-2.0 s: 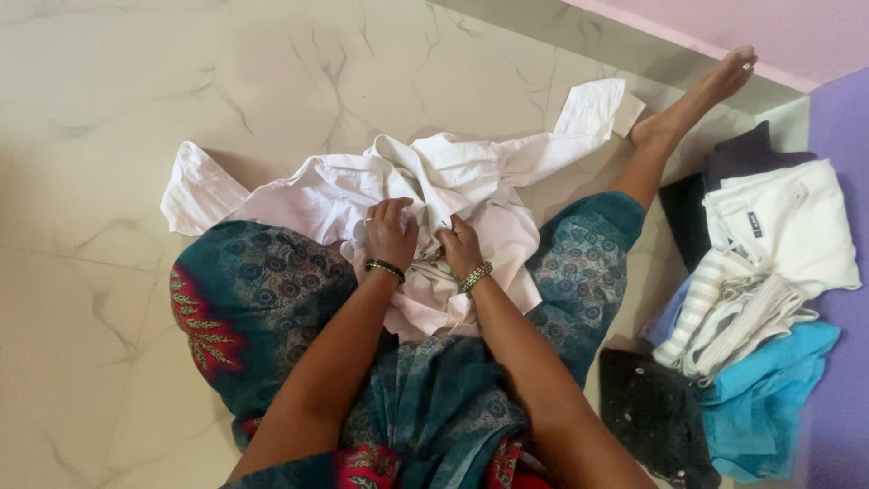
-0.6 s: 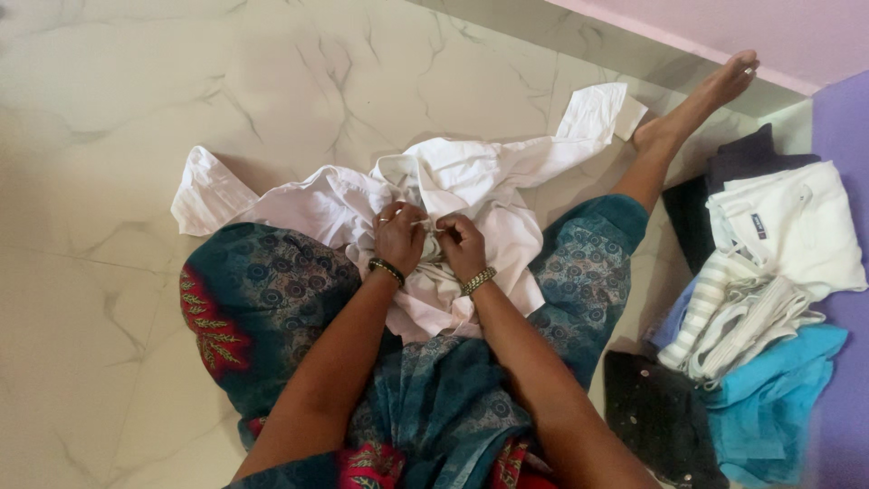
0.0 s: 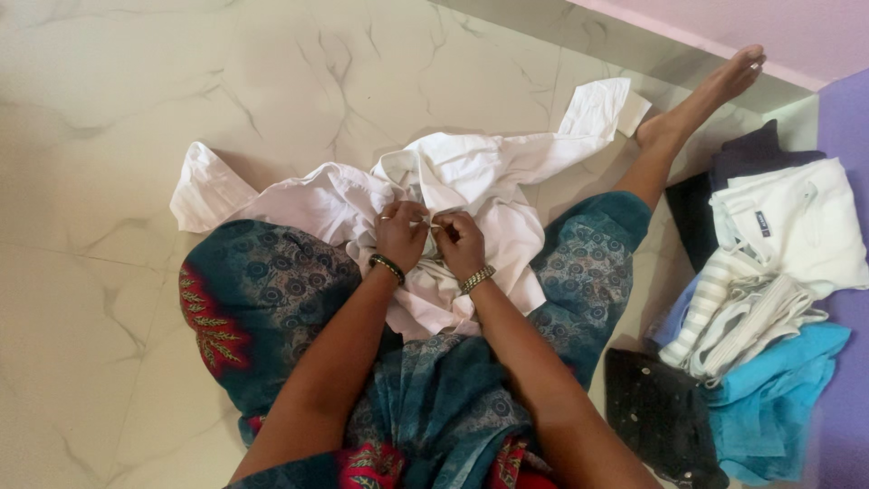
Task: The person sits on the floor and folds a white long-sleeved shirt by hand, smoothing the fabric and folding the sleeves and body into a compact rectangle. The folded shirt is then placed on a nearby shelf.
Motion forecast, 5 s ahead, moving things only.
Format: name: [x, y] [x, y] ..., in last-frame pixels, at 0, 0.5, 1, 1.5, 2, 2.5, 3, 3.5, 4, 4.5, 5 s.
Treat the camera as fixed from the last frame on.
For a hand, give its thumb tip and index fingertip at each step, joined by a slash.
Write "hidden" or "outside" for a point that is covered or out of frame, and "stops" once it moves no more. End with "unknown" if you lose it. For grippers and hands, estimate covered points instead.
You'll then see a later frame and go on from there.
left hand: [422, 225]/[424, 214] [411, 211]/[406, 201] [396, 206]/[396, 201] [425, 228]/[431, 219] [424, 228]/[427, 213] [421, 227]/[424, 215] [423, 232]/[426, 216] [425, 235]/[429, 218] [418, 234]/[425, 215] [421, 235]/[429, 214] [427, 233]/[442, 208]
right hand: [436, 230]/[438, 222] [448, 222]/[450, 216] [466, 224]/[468, 216] [452, 224]/[458, 225] [438, 230]/[444, 227] [438, 234]/[440, 228] [434, 234]/[439, 234] [435, 236]/[437, 232] [431, 234]/[436, 227] [428, 232]/[440, 231] [436, 229]/[439, 223]

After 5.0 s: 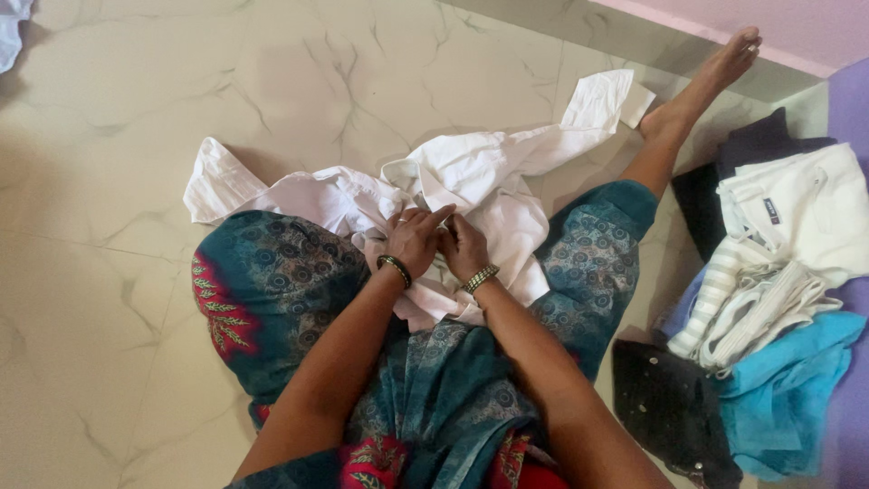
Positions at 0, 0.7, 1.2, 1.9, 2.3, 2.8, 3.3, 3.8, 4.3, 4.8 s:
left hand: [434, 233]/[449, 207] [435, 236]/[442, 205] [440, 235]/[435, 201] [432, 229]/[432, 211] [429, 228]/[430, 211] [429, 231]/[428, 214] [425, 222]/[420, 206] [396, 204]/[391, 192] [368, 191]/[359, 183] [334, 182]/[325, 177]
right hand: [443, 229]/[447, 223] [451, 229]/[449, 228] [453, 232]/[444, 225] [443, 232]/[443, 225] [440, 235]/[442, 225] [438, 238]/[441, 228] [441, 232]/[446, 219] [449, 233]/[449, 222] [433, 243]/[439, 242] [481, 260]/[483, 259]

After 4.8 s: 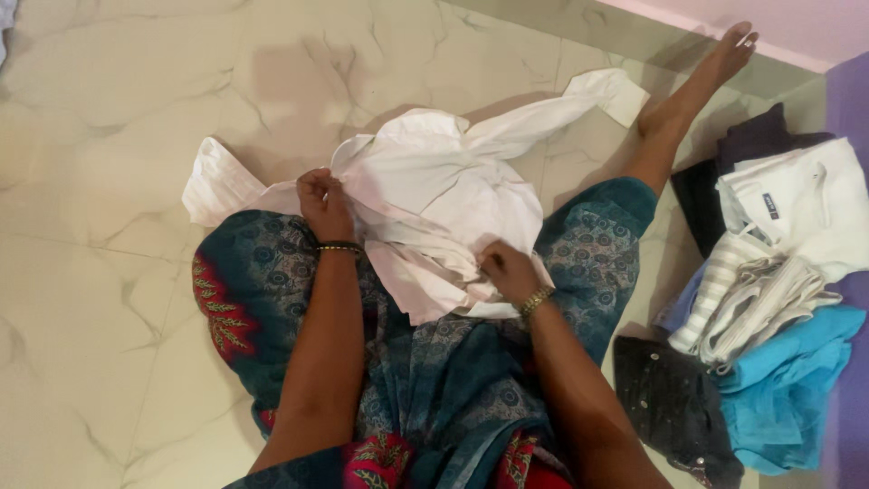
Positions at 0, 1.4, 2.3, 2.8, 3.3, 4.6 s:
white long-sleeved shirt: [424, 198] [420, 153] [416, 154] [415, 155] [421, 149] [428, 178]
left hand: [332, 180]/[323, 175] [248, 155]/[240, 144] [270, 162]/[238, 142] [273, 166]/[241, 146] [253, 172]/[231, 160] [252, 169]/[236, 155]
right hand: [480, 259]/[482, 258] [505, 235]/[518, 210] [510, 251]/[515, 252] [431, 249]/[426, 232] [677, 145]/[675, 139] [546, 196]/[553, 173]

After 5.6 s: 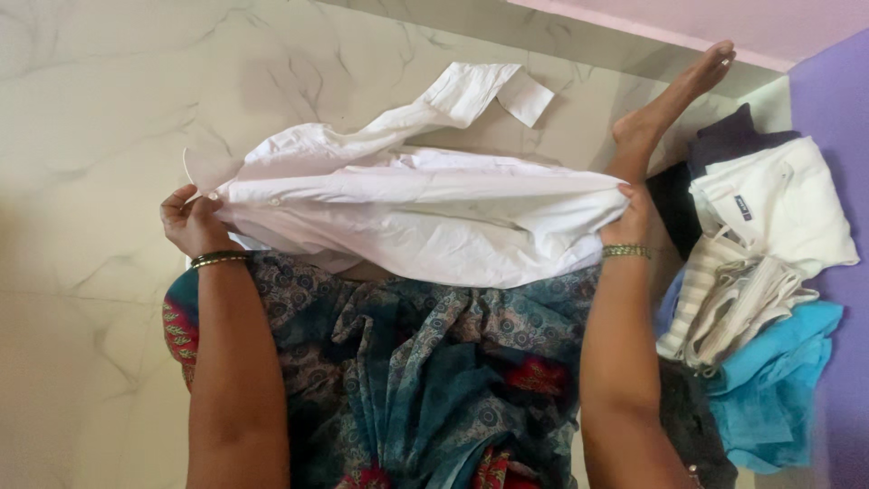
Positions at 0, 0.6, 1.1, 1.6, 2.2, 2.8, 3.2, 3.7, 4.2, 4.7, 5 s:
white long-sleeved shirt: [407, 204] [407, 225] [406, 229] [399, 226] [385, 188] [410, 261] [407, 255] [401, 205] [416, 221] [430, 216] [431, 209]
left hand: [210, 200]/[191, 189] [209, 181]/[221, 201] [226, 192]/[236, 186] [226, 202]/[221, 176] [126, 177]/[101, 106] [230, 235]/[213, 186] [199, 196]/[164, 140] [165, 211]/[155, 161] [214, 221]/[193, 196] [330, 252]/[332, 233] [303, 216]/[297, 213]
right hand: [623, 188]/[618, 176] [614, 242]/[628, 249] [603, 258]/[611, 256] [607, 252]/[610, 251] [684, 248]/[683, 244] [610, 250]/[618, 244] [606, 228]/[612, 229] [668, 230]/[668, 235] [626, 292]/[629, 302] [655, 279]/[651, 273] [650, 289]/[653, 256]

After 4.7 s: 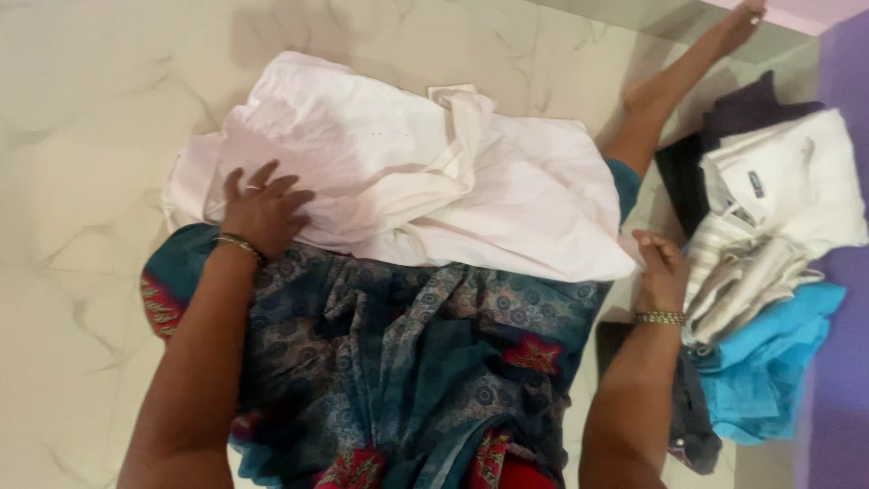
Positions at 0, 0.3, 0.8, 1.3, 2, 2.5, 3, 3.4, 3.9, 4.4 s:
white long-sleeved shirt: [414, 177] [414, 169] [415, 172] [404, 158] [383, 158] [381, 155] [381, 155] [378, 156] [378, 144] [383, 153]
left hand: [308, 215]/[309, 195] [277, 177]/[272, 173] [300, 204]/[306, 181] [228, 156]/[232, 165] [220, 159]/[227, 171] [192, 157]/[206, 171] [168, 160]/[181, 171] [247, 161]/[237, 164] [171, 156]/[189, 170] [239, 156]/[234, 167]
right hand: [644, 241]/[641, 236] [640, 251]/[644, 218] [643, 247]/[649, 241] [633, 191]/[641, 169] [574, 166]/[583, 159] [616, 177]/[634, 171] [612, 177]/[643, 166] [595, 179]/[622, 164] [613, 178]/[626, 171] [627, 178]/[633, 175]

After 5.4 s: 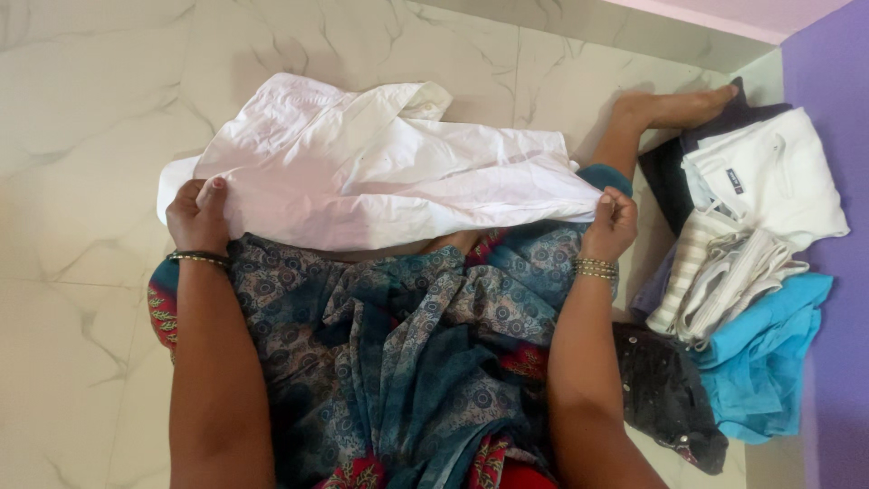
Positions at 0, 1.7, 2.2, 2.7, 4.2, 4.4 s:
white long-sleeved shirt: [380, 174] [341, 133] [339, 101] [220, 64] [371, 99] [370, 97]
left hand: [219, 179]/[220, 189] [161, 160]/[156, 164] [104, 126]/[100, 130] [32, 60]/[32, 67] [239, 222]/[230, 208] [242, 222]/[234, 208]
right hand: [606, 196]/[608, 192] [762, 189]/[772, 160] unknown

